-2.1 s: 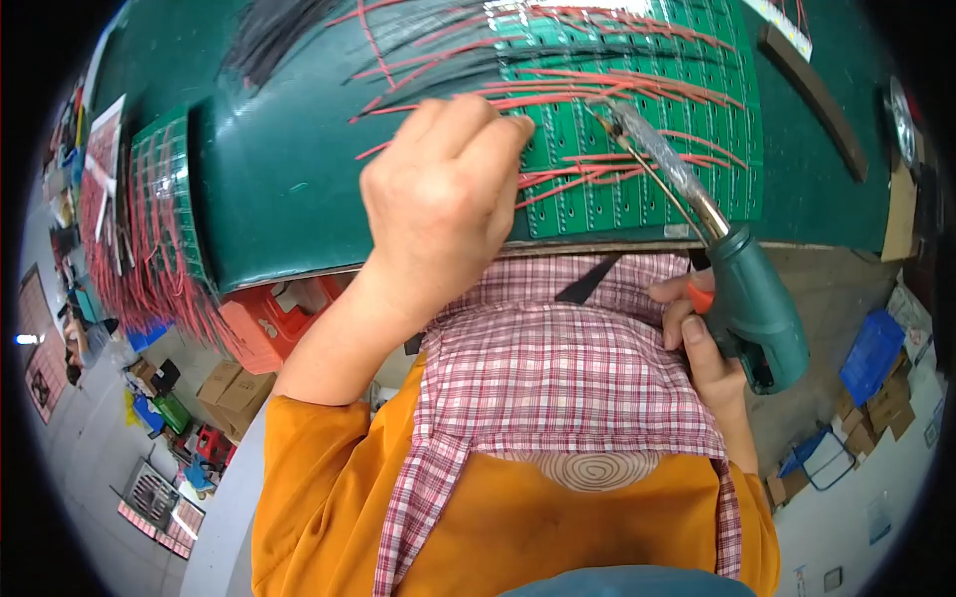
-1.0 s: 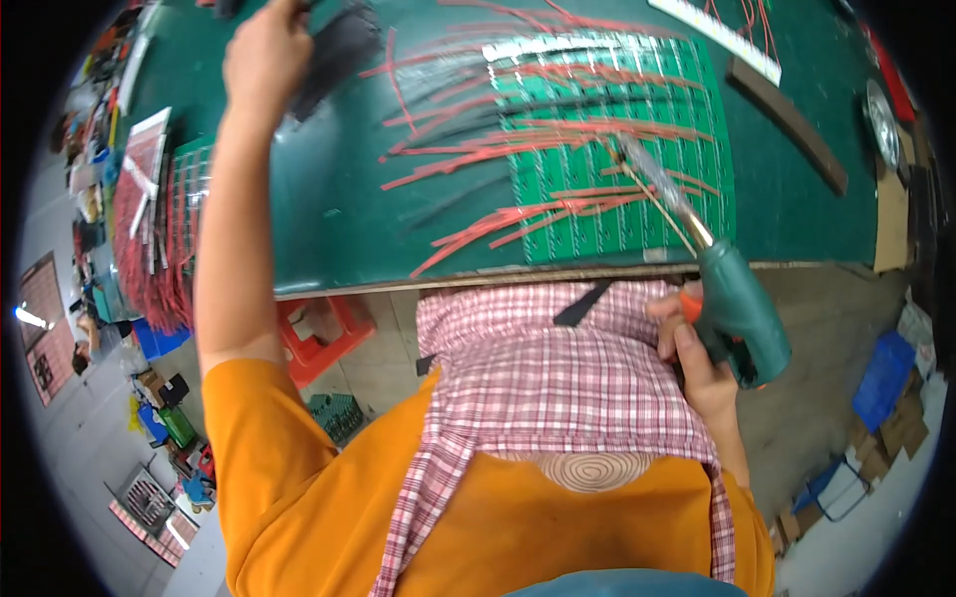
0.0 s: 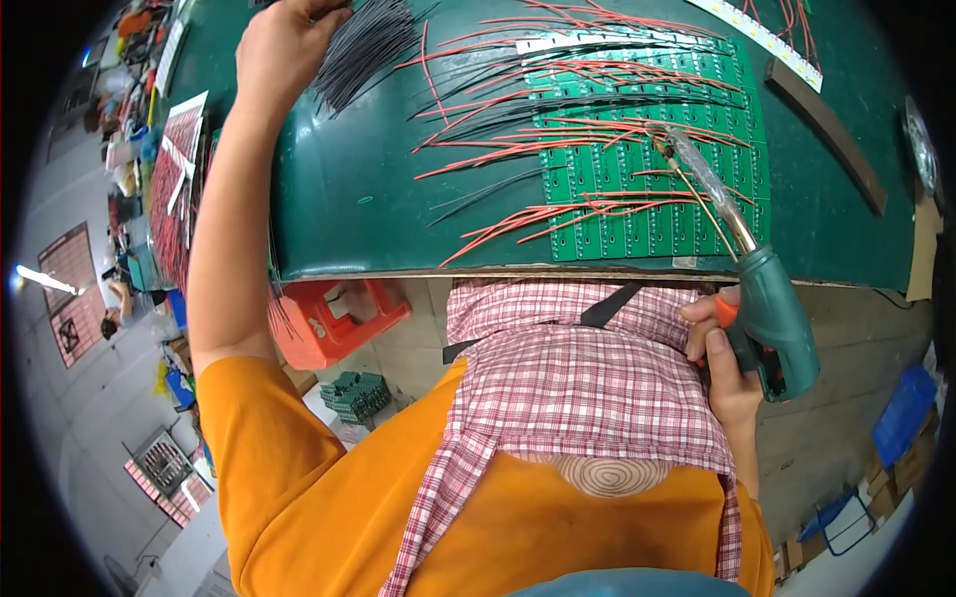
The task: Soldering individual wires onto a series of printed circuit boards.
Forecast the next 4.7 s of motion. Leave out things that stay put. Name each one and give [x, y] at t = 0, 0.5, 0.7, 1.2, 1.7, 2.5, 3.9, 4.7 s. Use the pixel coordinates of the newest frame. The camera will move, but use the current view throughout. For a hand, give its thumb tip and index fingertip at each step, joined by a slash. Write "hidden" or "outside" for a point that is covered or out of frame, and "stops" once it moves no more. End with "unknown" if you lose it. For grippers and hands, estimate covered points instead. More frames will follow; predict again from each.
green soldering gun: [762, 276] [763, 277] [761, 281] [772, 279] [762, 272] [765, 266] [754, 282] [741, 318]
small bunch of black wires: hidden hidden [255, 126] [313, 119] [303, 118] [302, 114] [628, 288] hidden
left hand: [348, 7]/[338, 4] [299, 133]/[299, 141] [313, 144]/[312, 148] [297, 110]/[301, 97] [276, 105]/[283, 82] [279, 112]/[282, 94] [636, 291]/[649, 289] [566, 189]/[575, 174]
right hand: [710, 332]/[718, 289] [712, 331]/[722, 285] [708, 339]/[716, 293] [713, 337]/[720, 292] [706, 337]/[714, 290] [715, 333]/[722, 285] [708, 329]/[728, 264] [683, 365]/[691, 333]

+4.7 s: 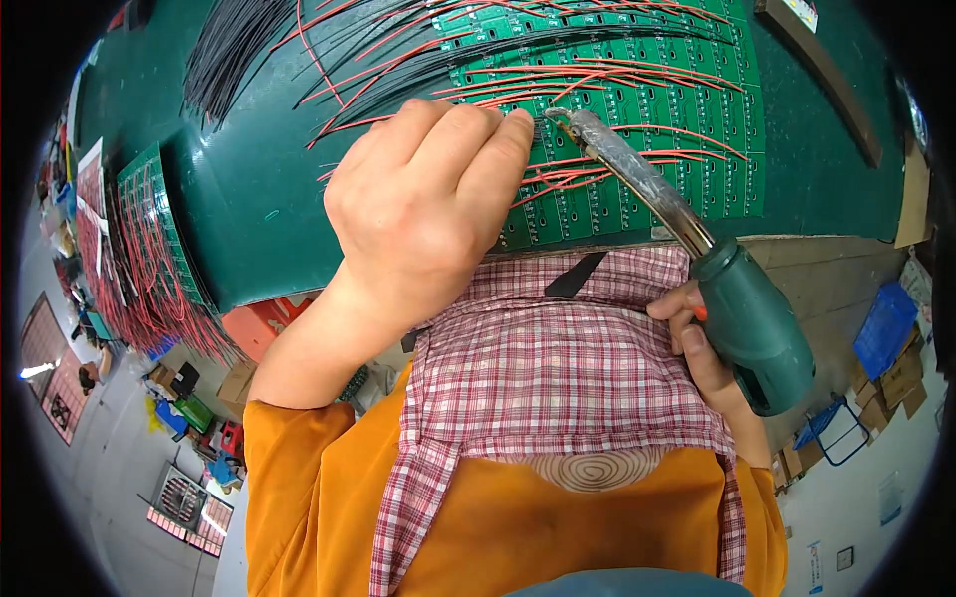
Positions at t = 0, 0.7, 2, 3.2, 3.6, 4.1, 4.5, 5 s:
green soldering gun: [726, 272] [725, 268] [727, 277] [748, 276] [730, 277] [751, 280] [746, 282] [737, 284]
left hand: [506, 148]/[516, 130] [483, 140]/[519, 115] [498, 157]/[511, 131] [274, 120]/[287, 78] [509, 150]/[543, 122] [512, 150]/[547, 122] [522, 136]/[567, 114] [550, 138]/[567, 122]
right hand: [665, 326]/[670, 289] [669, 327]/[669, 286] [680, 338]/[672, 307] [685, 339]/[677, 300] [707, 329]/[685, 293] [684, 344]/[680, 305] [699, 335]/[687, 303] [679, 338]/[679, 306]

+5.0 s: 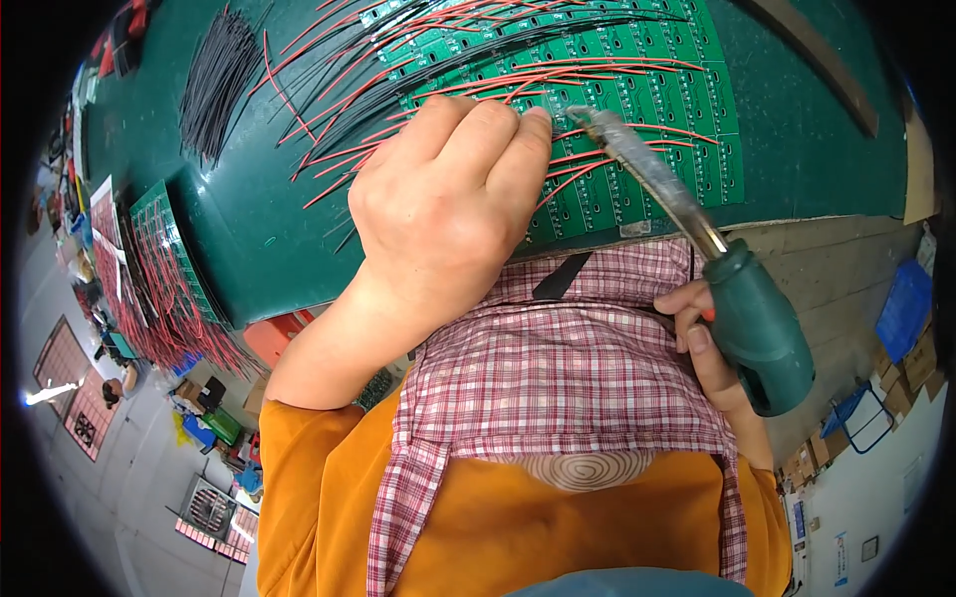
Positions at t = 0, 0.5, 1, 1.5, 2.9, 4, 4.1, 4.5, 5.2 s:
left hand: [518, 143]/[529, 126] [496, 123]/[544, 102] [535, 139]/[552, 119] [535, 133]/[561, 120] [524, 156]/[541, 128] [548, 152]/[571, 125] [548, 152]/[567, 123] [546, 153]/[568, 126] [538, 145]/[560, 118]
right hand: [674, 332]/[673, 299] [690, 330]/[682, 291] [683, 327]/[683, 293] [680, 331]/[682, 302] [699, 337]/[695, 291] [691, 333]/[685, 307] [687, 330]/[683, 305] [698, 318]/[682, 306] [705, 338]/[699, 292]

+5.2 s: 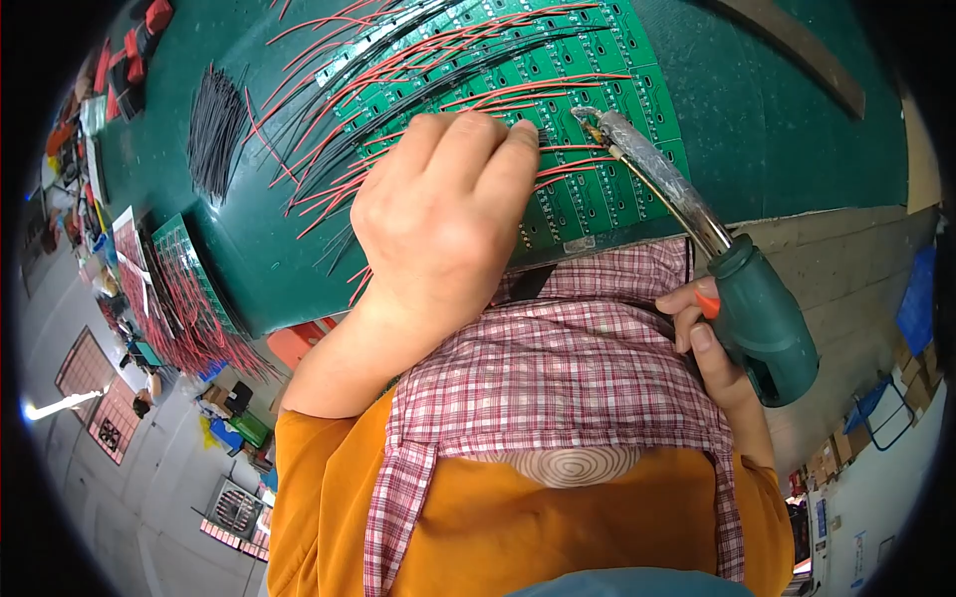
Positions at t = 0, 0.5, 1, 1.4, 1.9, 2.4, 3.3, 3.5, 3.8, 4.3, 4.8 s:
green soldering gun: [736, 266] [737, 274] [750, 277] [752, 279] [759, 285] [759, 283] [769, 278] [754, 271] [698, 265] [700, 261] [691, 254]
left hand: [503, 157]/[519, 130] [526, 155]/[543, 128] [530, 156]/[547, 129] [544, 131]/[580, 118] [544, 136]/[577, 118] [559, 118]/[592, 106] [549, 107]/[586, 98] [346, 101]/[361, 63] [447, 269]/[470, 249] [433, 197]/[442, 186] [441, 203]/[448, 191]
right hand: [692, 336]/[684, 289] [689, 335]/[684, 300] [696, 336]/[687, 305] [699, 333]/[690, 303] [698, 333]/[687, 308] [706, 334]/[704, 300] [705, 336]/[715, 287] [700, 330]/[707, 281] [655, 327]/[650, 295] [661, 322]/[658, 283] [659, 318]/[654, 285]

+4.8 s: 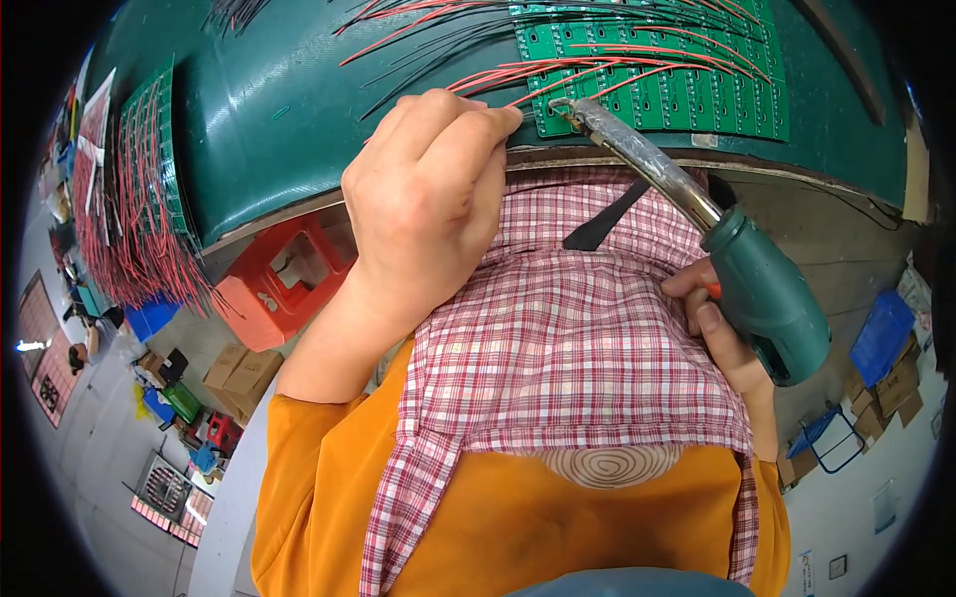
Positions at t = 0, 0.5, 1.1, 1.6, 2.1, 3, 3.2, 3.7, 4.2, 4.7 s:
green soldering gun: [736, 242] [735, 231] [734, 35] [812, 159] [736, 233] [757, 241] [743, 245] [743, 241] [734, 241] [779, 209]
left hand: [480, 133]/[501, 117] [486, 117]/[507, 103] [527, 165]/[548, 151] [468, 126]/[482, 110] [476, 132]/[500, 117] [496, 114]/[517, 100] [508, 113]/[524, 101] [504, 113]/[525, 99] [513, 115]/[530, 104] [504, 120]/[527, 104]
right hand: [699, 303]/[693, 270] [691, 303]/[692, 258] [705, 105]/[637, 56] [769, 270]/[741, 185] [695, 308]/[691, 256] [708, 308]/[704, 260] [698, 306]/[688, 278] [703, 300]/[691, 279] [694, 298]/[683, 279] [722, 281]/[712, 234]

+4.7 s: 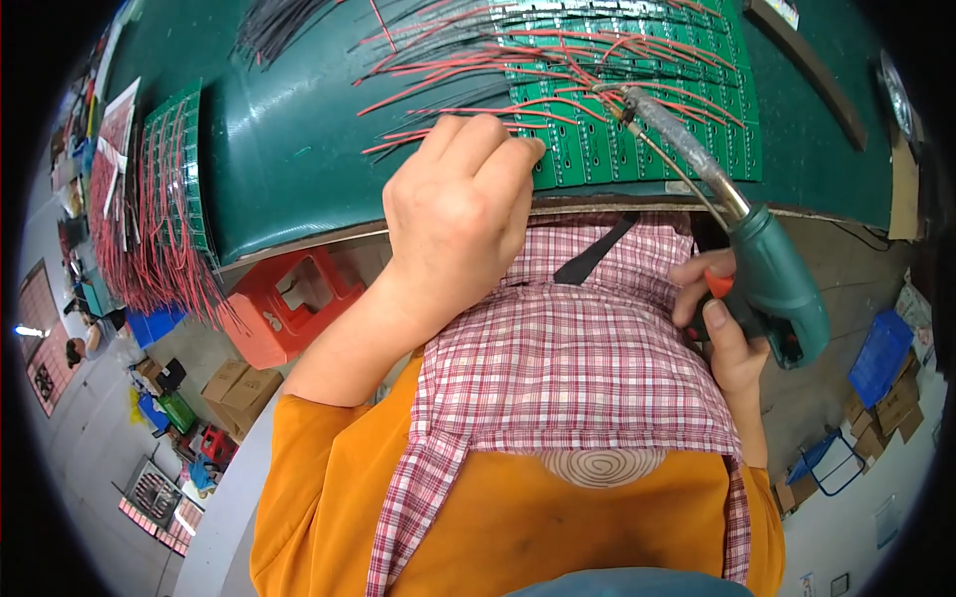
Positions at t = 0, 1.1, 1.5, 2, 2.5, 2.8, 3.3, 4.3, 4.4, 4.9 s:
green soldering gun: [759, 239] [814, 258] [799, 274] [763, 211] [777, 173] [770, 174] [787, 215] [716, 320] [716, 323] [709, 320]
small bunch of black wires: hidden hidden hidden [214, 12] [266, 136] [578, 283] [452, 215] hidden hidden hidden
left hand: [512, 163]/[533, 149] outside outside [213, 23]/[215, 20] [267, 128]/[281, 111] [600, 268]/[610, 268] [392, 184]/[426, 166] [531, 192]/[547, 168] [531, 192]/[546, 169] [521, 193]/[553, 171]
right hand: [706, 307]/[698, 265] [748, 317]/[761, 268] [730, 337]/[743, 288] [718, 278]/[726, 234] [734, 257]/[733, 200] [711, 281]/[693, 203] [717, 310]/[710, 238] [665, 362]/[667, 333] [671, 362]/[672, 337] [651, 364]/[664, 338]

